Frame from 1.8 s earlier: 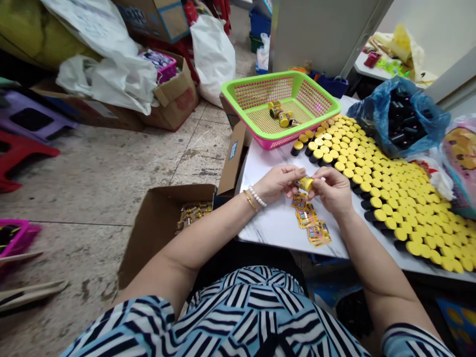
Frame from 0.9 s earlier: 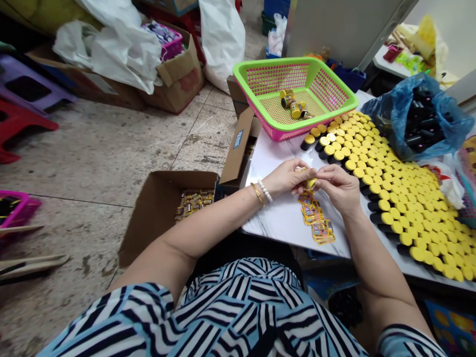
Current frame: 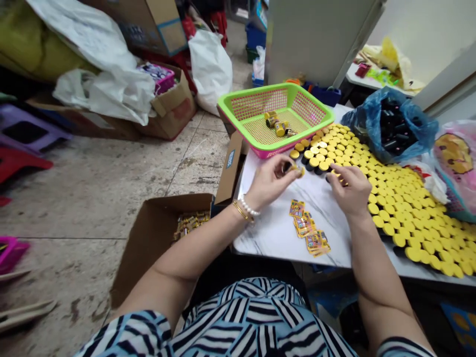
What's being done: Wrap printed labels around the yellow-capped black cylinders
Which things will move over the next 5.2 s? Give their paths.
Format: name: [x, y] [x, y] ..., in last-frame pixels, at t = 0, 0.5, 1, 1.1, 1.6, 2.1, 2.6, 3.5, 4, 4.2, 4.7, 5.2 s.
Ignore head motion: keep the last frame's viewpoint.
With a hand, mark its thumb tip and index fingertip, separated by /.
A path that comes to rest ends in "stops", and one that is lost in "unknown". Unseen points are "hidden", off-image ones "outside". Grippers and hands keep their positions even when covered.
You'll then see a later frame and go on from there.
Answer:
labeled yellow-capped black cylinder: [292, 170] [253, 122] stops
yellow printed label sleeve: [297, 207] [305, 206] [317, 187] [317, 187] [315, 183] [316, 179] [318, 178] [314, 183] [316, 184] [312, 180] [312, 181] [306, 179]
left hand: [302, 163]/[293, 160] [305, 198]/[305, 190] [311, 186]/[309, 184] [314, 182]/[309, 175] [309, 175]/[306, 180] [311, 177]/[305, 180] [309, 182]/[308, 174] [313, 189]/[309, 182] [310, 186]/[309, 184] [307, 183]/[305, 177] [307, 184]/[305, 182] [302, 176]/[300, 178]
right hand: [329, 174]/[331, 164] [339, 175]/[343, 172] [311, 190]/[312, 195] [314, 185]/[316, 194] [318, 177]/[312, 187] [314, 179]/[314, 186] [311, 183]/[315, 181] [307, 186]/[311, 186] [308, 186]/[307, 187] [307, 185]/[309, 189] [306, 185]/[310, 193] [330, 177]/[337, 176]

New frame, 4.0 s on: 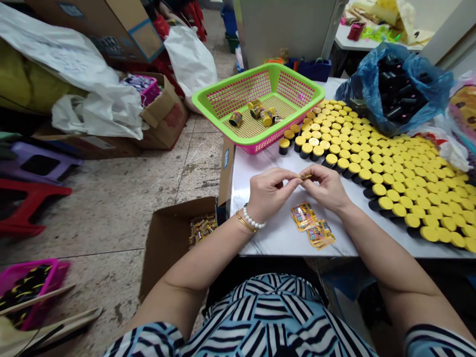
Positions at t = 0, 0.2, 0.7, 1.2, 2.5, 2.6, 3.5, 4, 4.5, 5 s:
yellow printed label sleeve: [305, 178] [300, 174] [300, 174] [293, 174] [288, 170] [290, 167] [286, 175] [285, 171] [279, 185] [274, 190]
yellow-capped black cylinder: hidden hidden hidden [330, 162] [303, 169] [307, 166] [294, 173] [295, 169] [291, 181] [288, 186]
left hand: [299, 181]/[299, 178] [297, 177]/[294, 171] [297, 178]/[295, 176] [290, 170]/[290, 172] [286, 165]/[287, 166] [286, 164]/[287, 163] [296, 178]/[295, 167] [293, 171]/[292, 166] [291, 163]/[288, 179] [292, 162]/[285, 186]
right hand: [299, 179]/[299, 180] [297, 179]/[301, 183] [297, 179]/[303, 187] [326, 165]/[333, 162] [302, 175]/[309, 163] [306, 174]/[314, 160] [298, 181]/[299, 166] [299, 176]/[301, 166] [297, 182]/[300, 175] [292, 189]/[290, 183]

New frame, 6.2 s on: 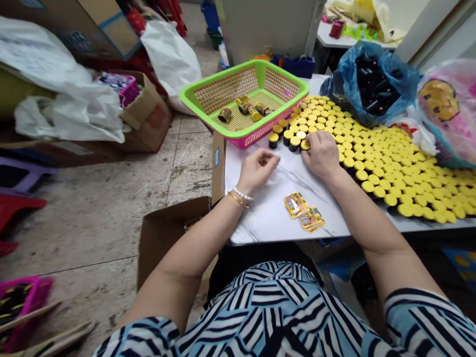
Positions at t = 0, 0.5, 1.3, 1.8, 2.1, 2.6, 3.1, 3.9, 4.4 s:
yellow-capped black cylinder: [306, 147] [304, 164] [295, 168] [295, 168] [295, 168] [297, 165] [299, 163] [288, 153] [290, 154]
yellow printed label sleeve: [294, 202] [295, 199] [284, 174] [293, 156] [289, 158] [277, 160] [266, 152] [274, 157] [277, 157]
left hand: [281, 157]/[275, 161] [293, 192]/[292, 192] [276, 174]/[280, 180] [271, 153]/[272, 162] [268, 157]/[278, 164] [280, 161]/[277, 162] [265, 150]/[262, 150] [273, 155]/[271, 157] [272, 153]/[274, 157]
right hand: [307, 150]/[307, 142] [304, 165]/[303, 157] [302, 152]/[302, 149] [293, 154]/[297, 165] [293, 155]/[298, 169] [282, 168]/[285, 173] [293, 164]/[290, 157] [291, 157]/[288, 142] [287, 160]/[287, 147]

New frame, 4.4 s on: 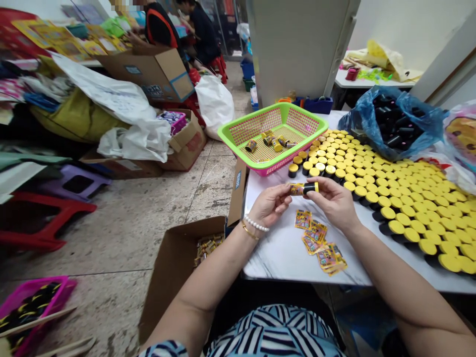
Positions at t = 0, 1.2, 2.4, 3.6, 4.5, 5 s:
yellow-capped black cylinder: [310, 187] [301, 195] [299, 191] [296, 197] [271, 142] hidden
yellow printed label sleeve: [297, 188] [290, 194] [295, 190] [295, 196] [269, 142] hidden
left hand: [293, 185]/[294, 188] [298, 191]/[296, 191] [299, 192]/[297, 186] [294, 181]/[297, 196] [280, 142]/[272, 140] [306, 219]/[305, 212]
right hand: [308, 193]/[308, 180] [305, 192]/[302, 184] [304, 197]/[305, 187] [303, 203]/[307, 199] [326, 180]/[320, 178] [318, 187]/[314, 185]

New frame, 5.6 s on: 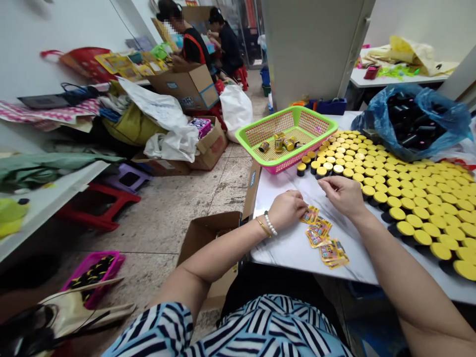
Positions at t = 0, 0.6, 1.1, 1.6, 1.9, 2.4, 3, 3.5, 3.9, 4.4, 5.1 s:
yellow printed label sleeve: [309, 213] [317, 188] [312, 188] [310, 186] [311, 183] [304, 184] [298, 179] [298, 179] [298, 179] [301, 179] [299, 183]
yellow-capped black cylinder: hidden hidden hidden hidden hidden [319, 172] [325, 172] [309, 178] [310, 181] [312, 182] [302, 184]
left hand: [307, 207]/[308, 212] [309, 180]/[308, 185] [302, 178]/[298, 179] [304, 178]/[300, 186] [301, 179]/[304, 187] [307, 183]/[306, 185] [296, 177]/[297, 177] [297, 177]/[297, 177] [297, 177]/[297, 178] [297, 175]/[296, 171] [303, 184]/[304, 180]
right hand: [320, 182]/[319, 184] [313, 185]/[313, 189] [308, 190]/[314, 177] [312, 180]/[314, 192] [316, 179]/[314, 191] [312, 182]/[311, 183] [319, 176]/[324, 167] [311, 181]/[314, 175] [309, 186]/[316, 178] [309, 190]/[318, 178] [308, 191]/[308, 182]

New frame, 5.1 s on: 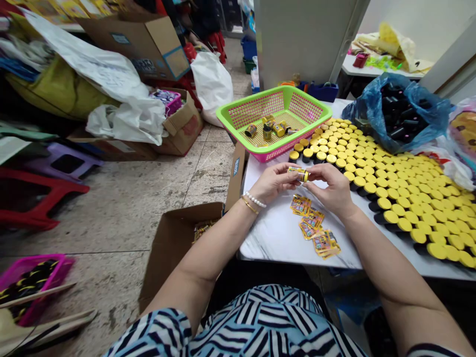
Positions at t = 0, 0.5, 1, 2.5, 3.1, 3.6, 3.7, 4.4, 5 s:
yellow printed label sleeve: [297, 175] [296, 173] [300, 185] [299, 179] [257, 136] stops
yellow-capped black cylinder: [300, 176] [300, 174] [301, 186] [300, 180] [257, 136] stops
yellow printed label sleeve: [300, 204] [300, 204] [300, 204] [300, 204] [304, 205] [301, 186] [309, 183] [311, 180] [301, 179]
yellow-capped black cylinder: hidden hidden hidden hidden [347, 178] [326, 183] stops
left hand: [301, 175]/[300, 170] [306, 180]/[302, 171] [303, 171]/[303, 182] [302, 166]/[298, 175] [304, 198]/[303, 193] [300, 183]/[300, 181] [306, 180]/[306, 178] [301, 174]/[300, 179] [300, 174]/[296, 178]
right hand: [305, 183]/[305, 173] [302, 182]/[305, 174] [306, 187]/[307, 180] [309, 182]/[307, 175] [335, 176]/[347, 172] [321, 175]/[325, 173] [315, 179]/[319, 183] [310, 178]/[306, 186] [307, 183]/[313, 176]

